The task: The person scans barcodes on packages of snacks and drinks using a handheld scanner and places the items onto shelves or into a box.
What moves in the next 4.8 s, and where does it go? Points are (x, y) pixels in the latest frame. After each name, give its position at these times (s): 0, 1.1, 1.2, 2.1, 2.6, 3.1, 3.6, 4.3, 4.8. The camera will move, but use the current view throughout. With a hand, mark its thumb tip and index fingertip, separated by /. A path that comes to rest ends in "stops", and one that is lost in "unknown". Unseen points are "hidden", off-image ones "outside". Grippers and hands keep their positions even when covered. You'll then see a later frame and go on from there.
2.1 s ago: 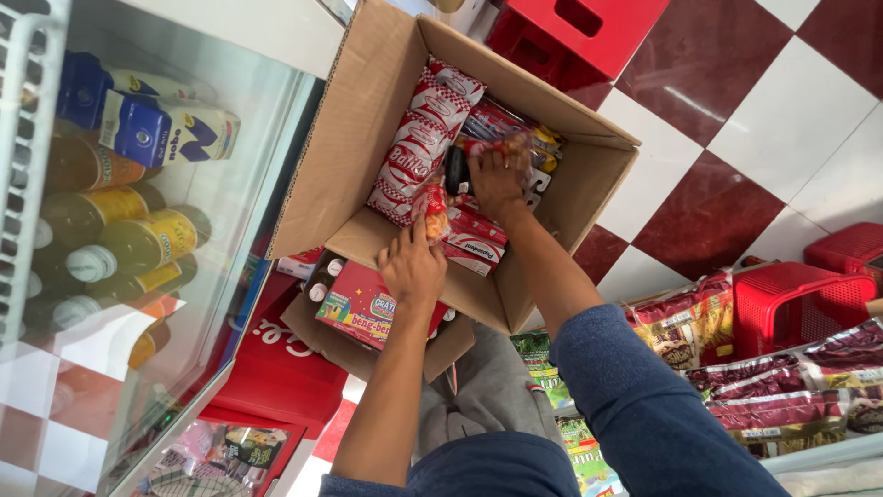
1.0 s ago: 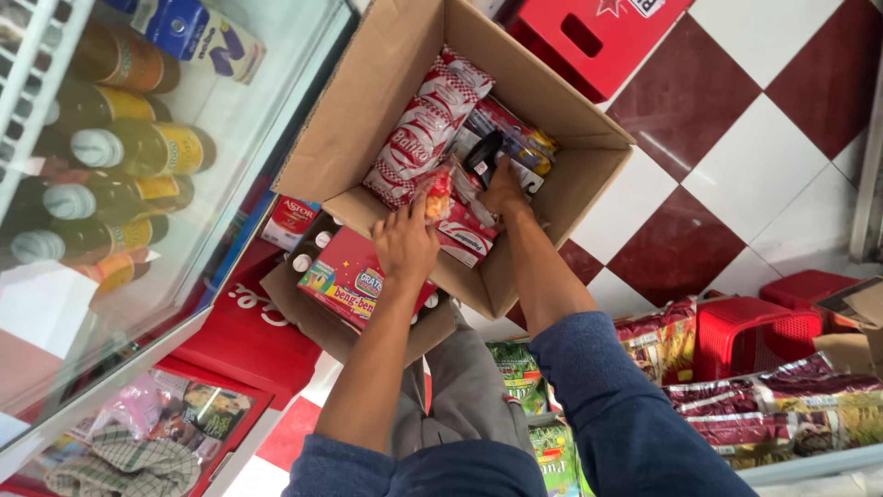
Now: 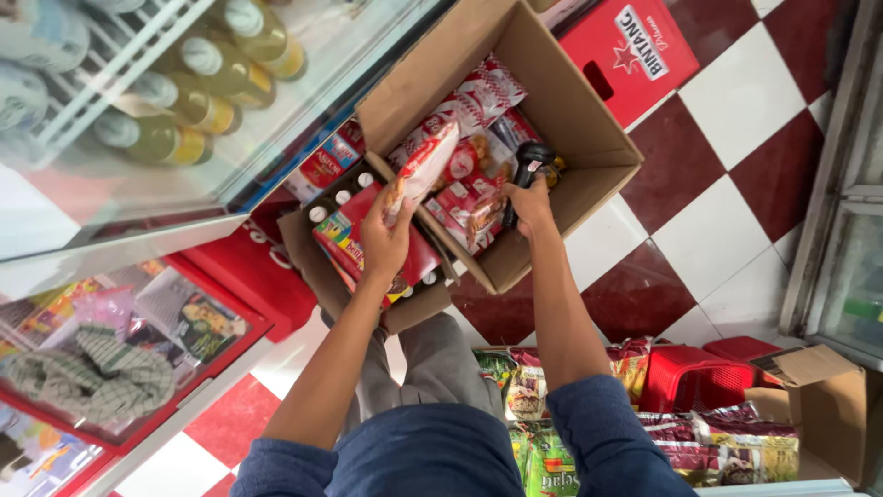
black handheld barcode scanner: (531, 163) (527, 158) (524, 160) (577, 155) (430, 173) (153, 215) outside outside outside
clear snack bag with red label: (422, 168) (465, 143) (460, 142) (443, 144) (299, 215) (30, 290) outside outside outside
clear snack bag with red label: (480, 207) (501, 141) (501, 141) (506, 192) (377, 222) (143, 282) outside outside outside
clear snack bag with red label: (472, 157) hidden hidden (478, 189) (361, 239) (171, 287) (49, 255) outside outside
left hand: (409, 202)/(398, 182) (459, 181)/(447, 146) (456, 182)/(444, 147) (419, 177)/(416, 158) (319, 263)/(300, 246) (62, 332)/(66, 308) outside outside outside
right hand: (503, 189)/(519, 173) (499, 144)/(513, 155) (495, 142)/(523, 150) (513, 187)/(535, 150) (377, 221)/(394, 164) (123, 275)/(123, 228) outside outside outside

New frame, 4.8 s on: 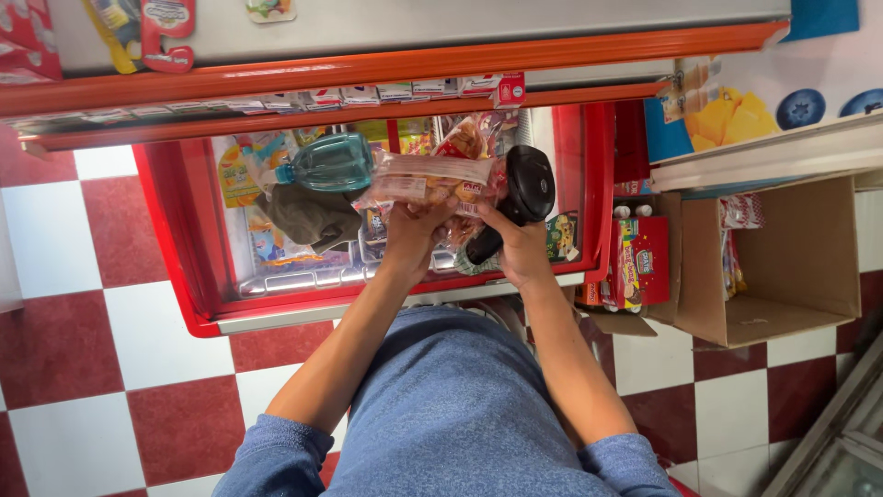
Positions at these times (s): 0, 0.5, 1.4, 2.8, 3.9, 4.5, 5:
black handheld barcode scanner: (526, 188) (517, 201) (521, 196) (535, 247) (604, 132) outside hidden
clear snack bag with red label: (433, 184) (431, 178) (419, 184) (449, 182) (427, 188) outside hidden
left hand: (454, 200)/(450, 193) (451, 207)/(439, 192) (452, 212)/(449, 195) (489, 208)/(482, 187) (339, 212)/(349, 209) unknown
right hand: (482, 211)/(495, 186) (472, 210)/(492, 199) (473, 215)/(489, 197) (507, 269)/(511, 263) (554, 195)/(556, 136) outside outside

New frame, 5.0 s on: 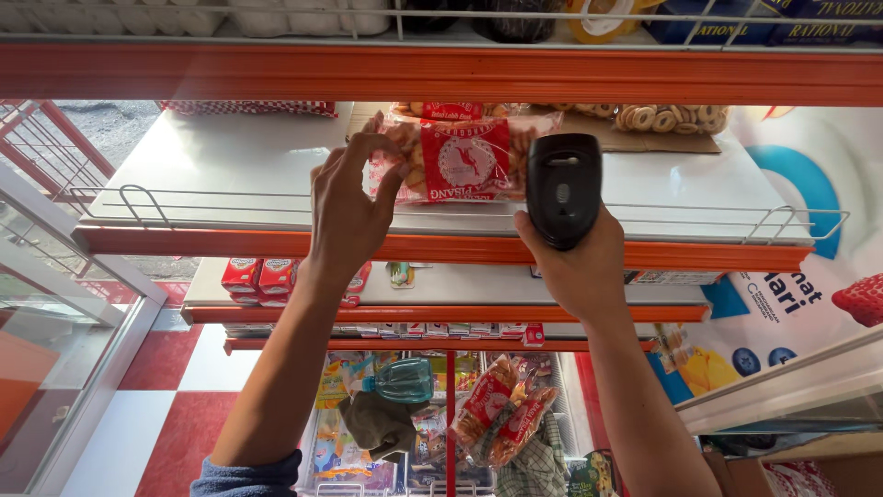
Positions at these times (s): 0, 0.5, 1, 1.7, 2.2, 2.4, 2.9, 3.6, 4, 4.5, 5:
black handheld barcode scanner: (563, 189) (537, 195) (515, 203) (619, 317) (593, 428) (576, 425) (595, 416) (546, 400) (535, 395) (538, 396) (542, 397)
clear snack bag with red label: (462, 162) (456, 180) (452, 186) (470, 171) hidden hidden hidden hidden hidden hidden hidden
clear snack bag with red label: (521, 424) (521, 424) (521, 424) (521, 424) (521, 424) (562, 373) (570, 382) (485, 350) (474, 357) stops
left hand: (401, 165)/(386, 142) (401, 169)/(397, 160) (426, 190)/(416, 186) (526, 314)/(528, 308) (528, 438)/(522, 404) (532, 449)/(525, 402) (524, 440)/(526, 419) (483, 390)/(486, 385) (488, 409)/(488, 406) (502, 415)/(501, 410) (499, 420)/(501, 421)
right hand: (521, 217)/(539, 211) (514, 220)/(535, 203) (504, 235)/(521, 206) (565, 305)/(597, 278) (563, 430)/(568, 425) (551, 432)/(553, 428) (565, 415)/(570, 413) (514, 418)/(518, 401) (505, 415)/(507, 395) (510, 418)/(512, 399) (513, 415)/(522, 399)

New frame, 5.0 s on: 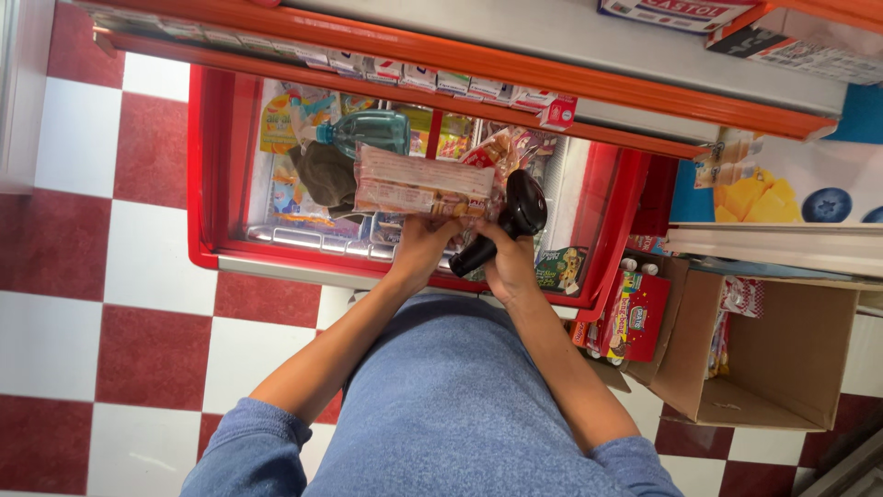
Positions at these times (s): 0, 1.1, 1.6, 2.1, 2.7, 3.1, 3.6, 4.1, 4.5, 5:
black handheld barcode scanner: (520, 208) (548, 218) (542, 221) (556, 222) (500, 256) (526, 244) (615, 189) (853, 120) outside outside
clear snack bag with red label: (425, 185) (453, 203) (442, 206) (452, 200) (421, 180) (441, 187) (480, 164) (470, 18) hidden hidden
left hand: (462, 225)/(465, 225) (454, 212)/(465, 211) (480, 236)/(480, 219) (478, 234)/(482, 214) (458, 214)/(457, 197) (460, 204)/(462, 182) (421, 183)/(430, 143) (372, 78)/(372, 88) unknown
right hand: (480, 224)/(495, 207) (502, 236)/(516, 206) (499, 234)/(509, 219) (511, 240)/(525, 218) (470, 279)/(474, 275) (492, 266)/(493, 254) (570, 213)/(584, 165) (670, 166)/(738, 117) outside outside

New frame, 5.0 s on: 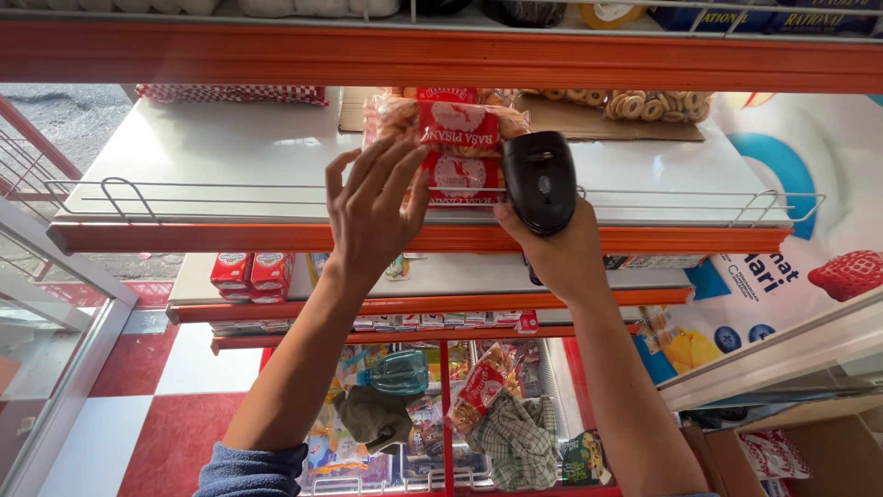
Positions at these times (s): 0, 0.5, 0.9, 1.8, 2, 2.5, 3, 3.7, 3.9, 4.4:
black handheld barcode scanner: (539, 184) (568, 252) (582, 394) (564, 418) (561, 417) (565, 414) (570, 409) (533, 414) (535, 412) (553, 396)
clear snack bag with red label: (480, 388) (480, 388) (503, 371) (518, 403) (526, 400) (528, 396) (528, 391) (504, 391) (505, 385) (515, 393)
left hand: (420, 167)/(420, 151) (470, 246)/(474, 237) (495, 388)/(496, 372) (509, 439)/(501, 408) (514, 430)/(504, 403) (532, 446)/(541, 426) (508, 416)/(504, 439) (477, 409)/(475, 412) (479, 400)/(479, 397) (512, 395)/(511, 385)
right hand: (497, 210)/(508, 203) (515, 257)/(552, 213) (553, 397)/(557, 387) (537, 419)/(539, 411) (531, 421)/(538, 416) (537, 422)/(542, 417) (541, 415)/(551, 410) (510, 430)/(514, 418) (512, 426)/(516, 413) (526, 398)/(541, 389)

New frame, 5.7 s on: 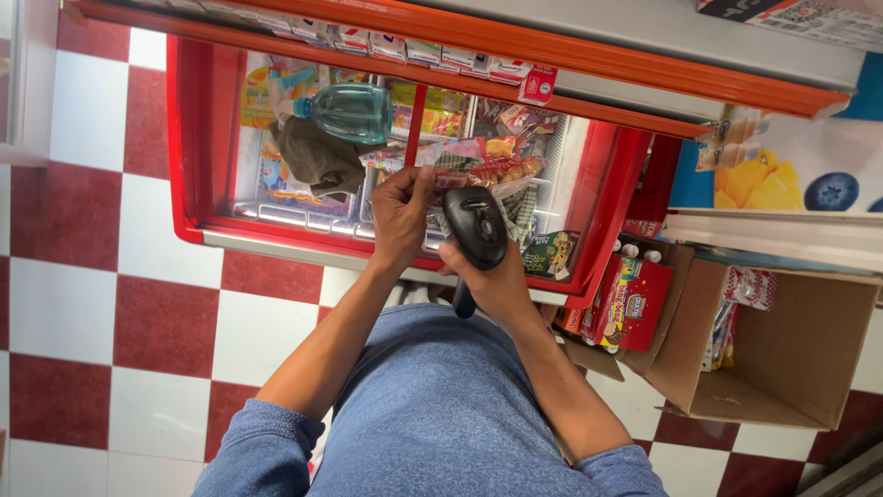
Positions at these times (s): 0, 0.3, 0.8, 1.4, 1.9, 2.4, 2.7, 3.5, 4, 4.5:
black handheld barcode scanner: (475, 229) (520, 197) (486, 174) (501, 202) (420, 233) (540, 208) (465, 214) (513, 175) (514, 34) outside
clear snack bag with red label: (483, 175) (459, 176) (424, 184) (399, 195) (430, 149) (421, 204) (415, 195) (345, 92) outside hidden
green checkered cloth: (516, 214) (516, 214) (482, 216) (452, 217) (435, 208) (478, 208) (437, 246) (397, 215) stops
left hand: (429, 172)/(447, 179) (426, 207)/(439, 201) (405, 195)/(379, 138) (394, 184)/(395, 158) (415, 155)/(425, 152) (419, 179)/(429, 170) (405, 157)/(427, 160) (307, 127)/(246, 77) unknown
right hand: (446, 252)/(451, 242) (491, 206)/(494, 186) (444, 192)/(462, 159) (473, 217)/(491, 208) (415, 257)/(433, 212) (494, 215)/(513, 205) (438, 243)/(453, 215) (457, 173)/(473, 137) outside outside

